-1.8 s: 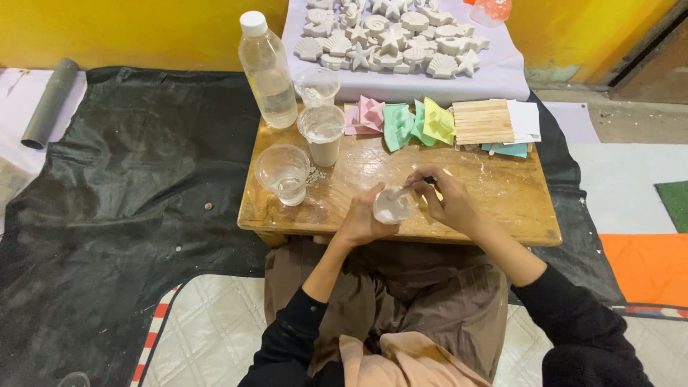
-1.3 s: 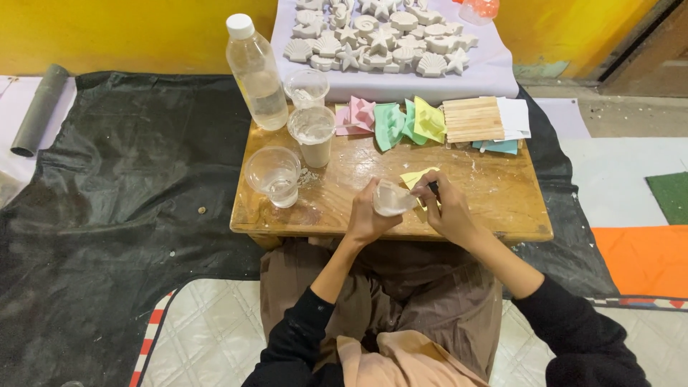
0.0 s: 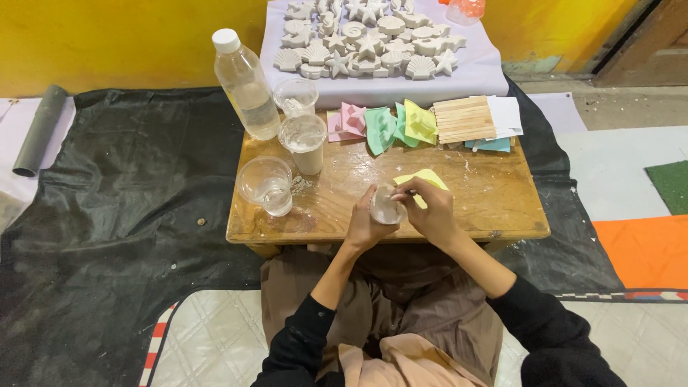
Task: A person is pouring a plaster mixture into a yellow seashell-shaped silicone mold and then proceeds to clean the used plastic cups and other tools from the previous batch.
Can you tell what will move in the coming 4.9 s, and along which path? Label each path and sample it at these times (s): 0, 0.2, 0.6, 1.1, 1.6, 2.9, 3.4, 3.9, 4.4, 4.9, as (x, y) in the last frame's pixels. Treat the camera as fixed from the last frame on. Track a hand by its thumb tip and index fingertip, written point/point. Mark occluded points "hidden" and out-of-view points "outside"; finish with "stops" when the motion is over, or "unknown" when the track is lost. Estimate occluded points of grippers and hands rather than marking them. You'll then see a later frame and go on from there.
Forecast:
small clear plastic mixing cup: (387, 205) (384, 205) (386, 206) (393, 206) (389, 204) (412, 203) (414, 181) (416, 179) stops
thin plaster-coated stirring spatula: (401, 197) (401, 209) (405, 210) (405, 203) (401, 210) (424, 192) (437, 175) (429, 178) (432, 181) (435, 183)
left hand: (403, 225)/(392, 195) (398, 225)/(390, 195) (399, 224)/(393, 194) (403, 227)/(399, 192) (404, 219)/(399, 189) (416, 223)/(427, 190) (414, 195)/(432, 171) (421, 193)/(436, 169) (425, 192)/(442, 170) (418, 184)/(435, 161)
right hand: (392, 191)/(394, 193) (395, 203)/(394, 208) (394, 205)/(397, 211) (398, 195)/(401, 202) (395, 207)/(399, 214) (423, 181)/(415, 192) (450, 164)/(434, 174) (443, 174)/(427, 180) (437, 177)/(423, 191) (446, 183)/(434, 181)

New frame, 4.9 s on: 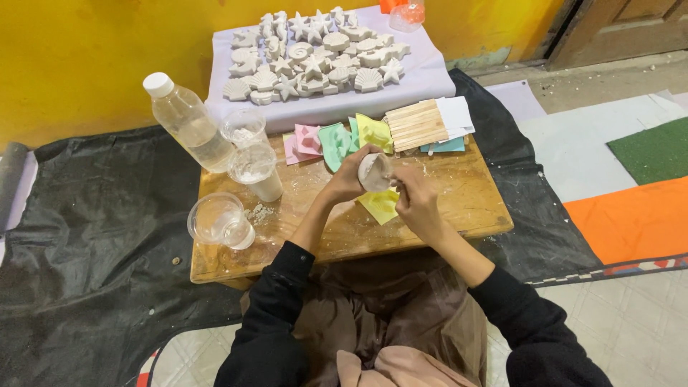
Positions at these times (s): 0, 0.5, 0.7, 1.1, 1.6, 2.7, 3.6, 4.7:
small clear plastic mixing cup: (374, 173) (376, 183) (377, 182) (383, 180) (386, 181) (381, 181) (372, 176) (372, 173)
thin plaster-coated stirring spatula: (389, 180) (397, 188) (396, 188) (405, 187) (405, 199) (392, 206) (397, 196) (389, 177)
left hand: (377, 183)/(387, 158) (364, 197)/(386, 167) (363, 179)/(391, 167) (381, 160)/(392, 169) (385, 167)/(398, 171) (387, 159)/(395, 173) (370, 157)/(385, 163) (370, 151)/(380, 154)
right hand: (400, 178)/(387, 177) (402, 178)/(393, 179) (401, 180)/(393, 179) (408, 183)/(398, 183) (413, 194)/(404, 195) (398, 209)/(390, 208) (421, 192)/(408, 196) (407, 191)/(396, 184)

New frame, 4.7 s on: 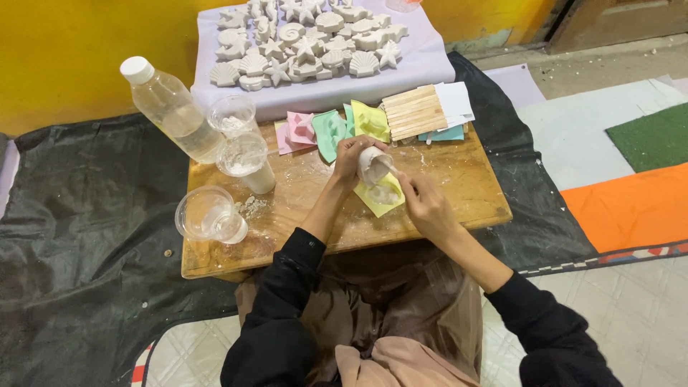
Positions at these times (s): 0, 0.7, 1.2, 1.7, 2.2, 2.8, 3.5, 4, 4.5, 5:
small clear plastic mixing cup: (374, 166) (376, 165) (373, 163) (376, 165) (377, 163) (378, 166) (382, 179) (380, 179) (373, 168) (369, 159)
thin plaster-coated stirring spatula: (392, 171) (396, 177) (393, 170) (399, 174) (398, 174) (394, 173) (402, 184) (404, 194) (400, 190) (397, 191)
left hand: (373, 142)/(383, 145) (370, 136)/(379, 142) (356, 125)/(397, 142) (379, 141)/(395, 142) (379, 138)/(396, 142) (384, 142)/(395, 147) (391, 161)/(398, 163) (393, 163)/(398, 166) (382, 149)/(389, 153) (368, 136)/(379, 138)
right hand: (411, 185)/(400, 178) (404, 186)/(401, 185) (398, 183)/(397, 181) (408, 188)/(407, 186) (407, 189)/(397, 183) (407, 190)/(393, 177) (411, 193)/(402, 189) (423, 203)/(414, 204) (427, 204)/(413, 196) (424, 205)/(407, 192)

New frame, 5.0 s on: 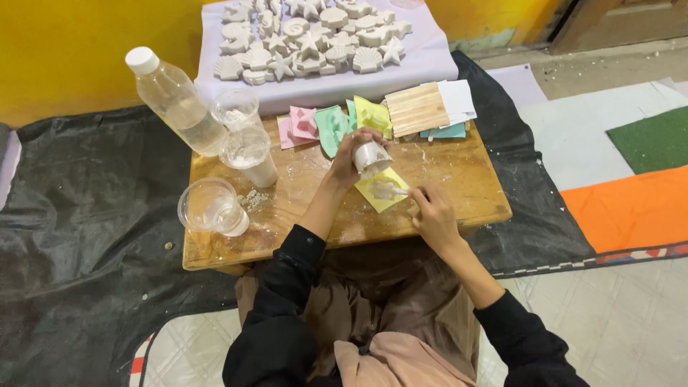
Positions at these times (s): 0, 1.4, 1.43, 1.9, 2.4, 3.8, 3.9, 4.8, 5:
small clear plastic mixing cup: (372, 159) (379, 155) (379, 154) (384, 159) (373, 152) (379, 164) (381, 165) (397, 156) (397, 167)
thin plaster-coated stirring spatula: (399, 191) (380, 181) (379, 182) (375, 186) (387, 180) (401, 170) (401, 176) (399, 183) (398, 183)
left hand: (371, 136)/(382, 138) (373, 132)/(376, 134) (374, 132)/(377, 134) (382, 139)/(385, 137) (364, 127)/(369, 130) (389, 143)/(389, 143) (391, 145)/(391, 146) (400, 136)/(404, 138) (405, 142)/(404, 143)
right hand: (426, 206)/(409, 193) (387, 191)/(386, 193) (386, 193)/(384, 193) (377, 195)/(376, 191) (396, 205)/(392, 196) (417, 185)/(409, 181) (417, 190)/(409, 186) (416, 200)/(406, 191) (412, 193)/(405, 188)

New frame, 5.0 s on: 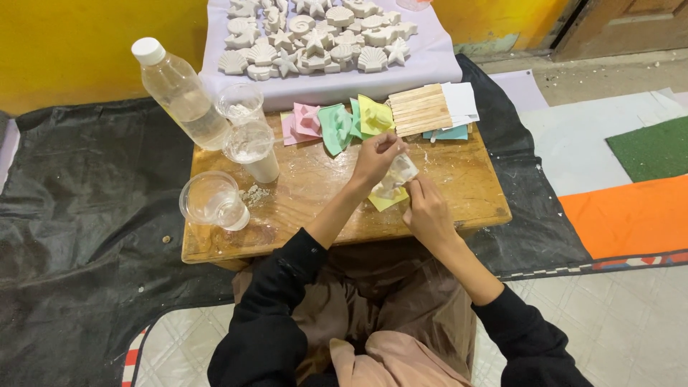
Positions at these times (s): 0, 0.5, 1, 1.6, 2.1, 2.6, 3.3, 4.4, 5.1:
small clear plastic mixing cup: (400, 170) (389, 169) (373, 158) (372, 156) (349, 156) (346, 176) (346, 186) (365, 174) (370, 176)
thin plaster-coated stirring spatula: (400, 186) (400, 185) (411, 177) (403, 180) (413, 178) (397, 187) (401, 188) (381, 166) (379, 180)
left hand: (409, 146)/(408, 147) (396, 145)/(394, 149) (374, 134)/(378, 141) (368, 133)/(372, 141) (330, 136)/(344, 143) (334, 158)/(350, 161) (334, 167)/(348, 172) (360, 143)/(370, 145) (381, 147)/(390, 153)
right hand: (414, 196)/(407, 191) (416, 193)/(413, 194) (430, 184)/(429, 185) (421, 199)/(415, 198) (438, 186)/(433, 189) (430, 197)/(416, 194) (441, 196)/(424, 192) (397, 186)/(386, 173) (399, 188)/(381, 185)

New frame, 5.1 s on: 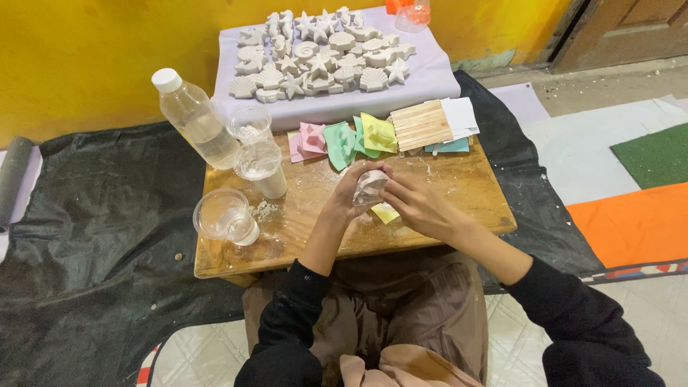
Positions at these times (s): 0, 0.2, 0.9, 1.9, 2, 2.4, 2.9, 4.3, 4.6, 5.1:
thin plaster-coated stirring spatula: (376, 190) (393, 178) (388, 191) (386, 174) (383, 179) (383, 187) (373, 204) (399, 201) (401, 201) (399, 192)
left hand: (379, 160)/(388, 166) (377, 156)/(388, 162) (370, 148)/(383, 152) (364, 152)/(372, 149) (362, 152)/(370, 149) (359, 154)/(368, 152) (365, 158)/(375, 153) (369, 158)/(368, 164) (372, 163)/(369, 164) (388, 162)/(389, 162)
right hand: (396, 197)/(379, 195) (414, 187)/(396, 182) (414, 195)/(392, 189) (405, 184)/(393, 178) (398, 188)/(390, 185) (391, 191)/(388, 191) (378, 206)/(377, 206) (414, 218)/(407, 208) (425, 225)/(415, 213) (409, 197)/(405, 197)

